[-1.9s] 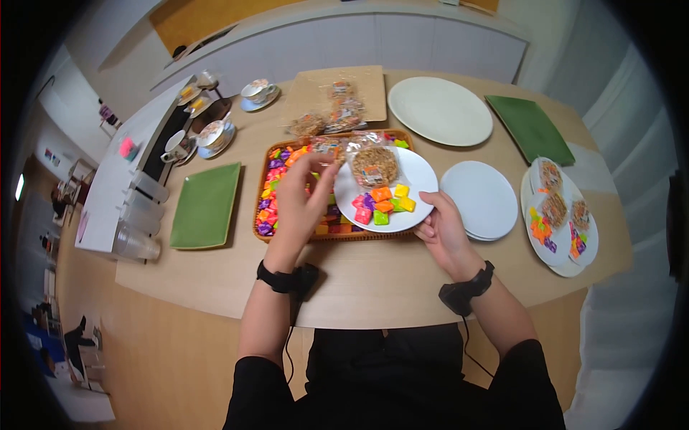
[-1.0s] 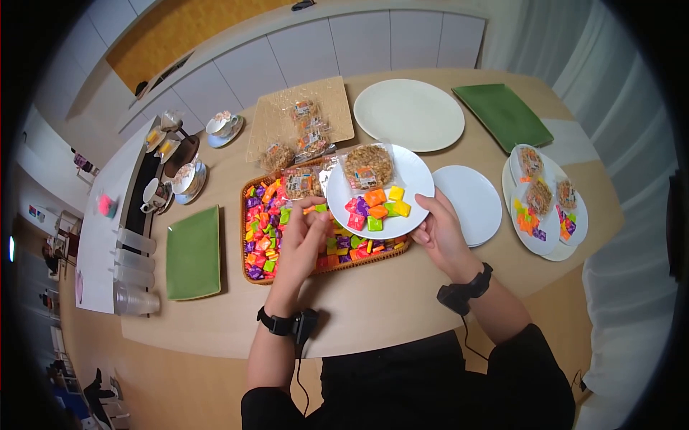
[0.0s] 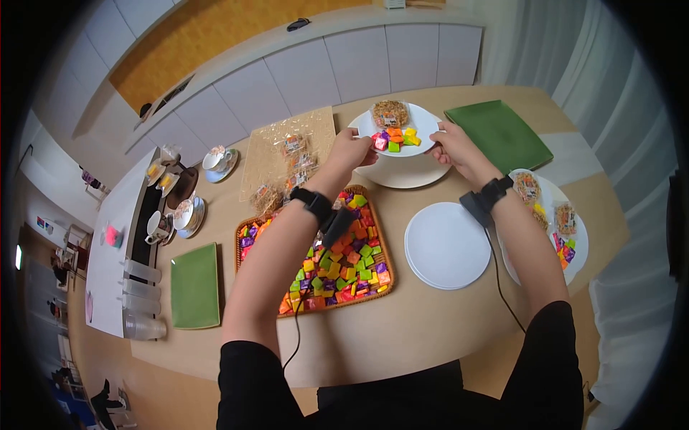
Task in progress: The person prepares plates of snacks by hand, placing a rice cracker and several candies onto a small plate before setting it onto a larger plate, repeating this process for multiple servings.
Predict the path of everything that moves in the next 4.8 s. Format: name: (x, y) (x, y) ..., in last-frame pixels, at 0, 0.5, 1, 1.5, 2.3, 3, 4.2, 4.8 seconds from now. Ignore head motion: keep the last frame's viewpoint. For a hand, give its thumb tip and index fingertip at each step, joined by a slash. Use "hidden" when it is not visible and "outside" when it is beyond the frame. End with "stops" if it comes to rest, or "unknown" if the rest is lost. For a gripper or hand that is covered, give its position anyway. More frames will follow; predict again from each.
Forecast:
small white plate: (448, 244) (448, 244) (448, 244) (448, 244) (447, 244) (459, 246) (347, 248) (347, 251)
left hand: (371, 138)/(368, 137) (376, 136)/(376, 136) (370, 137)/(370, 135) (387, 132)/(368, 131) (408, 236)/(404, 215) (422, 252)/(412, 217) (273, 268)/(271, 260) (277, 272)/(281, 256)
right hand: (430, 136)/(427, 135) (425, 132)/(426, 133) (420, 131)/(421, 131) (432, 137)/(433, 134) (478, 238)/(488, 230) (490, 250)/(500, 230) (383, 253)/(380, 252) (382, 255)/(379, 251)

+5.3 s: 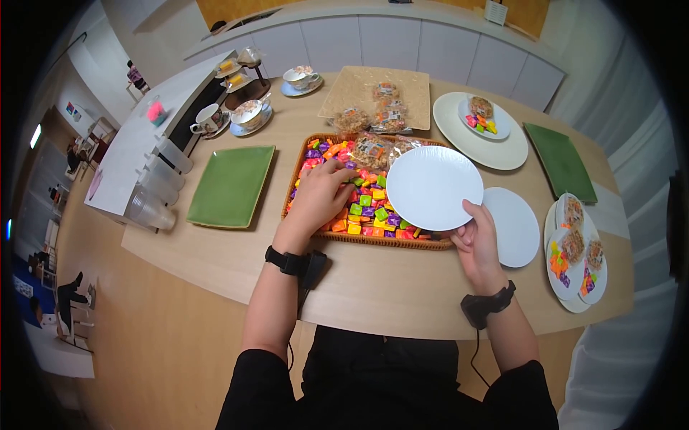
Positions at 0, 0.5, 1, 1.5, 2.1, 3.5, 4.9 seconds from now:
wrapped rice cracker: (371, 152) (371, 152) (371, 152) (371, 152) (371, 152) (354, 119) (430, 161)
pair of green candies: hidden hidden (355, 183) (359, 186) (400, 190) (426, 202) (425, 205)
left hand: (350, 188)/(352, 176) (354, 188)/(355, 174) (361, 192)/(365, 176) (361, 191)/(361, 182) (390, 193)/(397, 185) (350, 126)/(337, 107) (370, 166)/(366, 158)

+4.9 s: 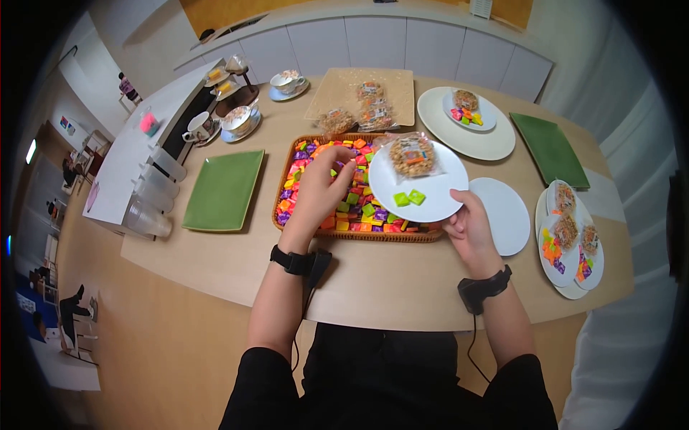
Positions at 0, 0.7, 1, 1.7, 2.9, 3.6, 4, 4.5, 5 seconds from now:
yellow candy: hidden hidden hidden (360, 182) (390, 197) (389, 190) stops
left hand: (353, 163)/(349, 156) (365, 191)/(360, 186) (360, 187)/(356, 183) (359, 188)/(351, 183) (385, 187)/(383, 176) (346, 183)/(352, 171) (351, 183)/(350, 178) (356, 186)/(353, 181) (362, 191)/(358, 184)

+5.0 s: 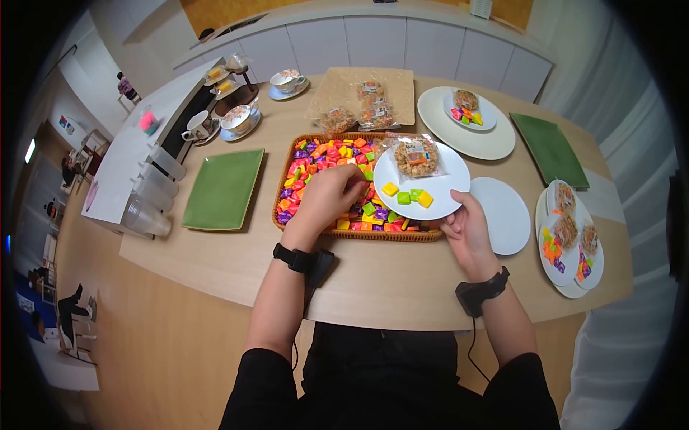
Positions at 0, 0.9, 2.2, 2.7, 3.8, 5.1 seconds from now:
left hand: (363, 190)/(359, 183) (403, 204)/(402, 184) (345, 185)/(346, 172) (339, 173)/(341, 163) (343, 178)/(341, 165) (356, 170)/(355, 153)

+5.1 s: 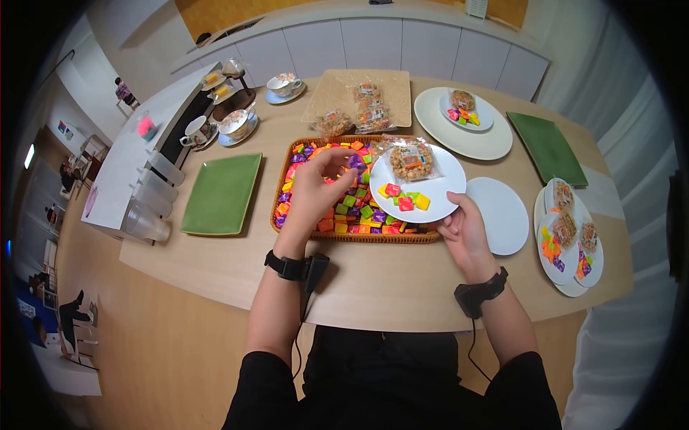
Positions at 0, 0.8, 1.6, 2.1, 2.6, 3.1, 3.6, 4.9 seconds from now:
pair of purple candies: (355, 163) (401, 191) (403, 188) (403, 188) (403, 188) (403, 188) (402, 189) (406, 185)
left hand: (353, 173)/(351, 156) (384, 192)/(388, 175) (348, 185)/(346, 177) (343, 193)/(347, 186) (344, 199)/(348, 187) (354, 190)/(358, 178) (350, 192)/(353, 182) (367, 199)/(371, 186)

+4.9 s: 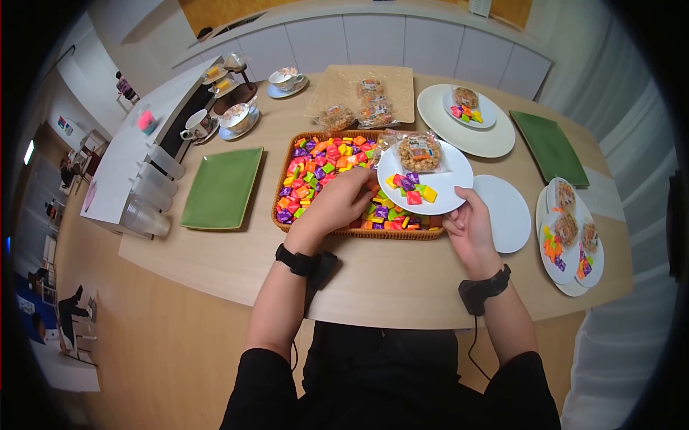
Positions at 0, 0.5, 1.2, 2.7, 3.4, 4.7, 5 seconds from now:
pair of orange candies: (374, 186) (386, 188) (407, 193) (419, 177) stops
left hand: (370, 194)/(374, 182) (372, 190)/(372, 179) (409, 199)/(404, 180) (350, 167)/(348, 160) (356, 188)/(356, 174) (360, 211)/(356, 201) (362, 209)/(358, 195)

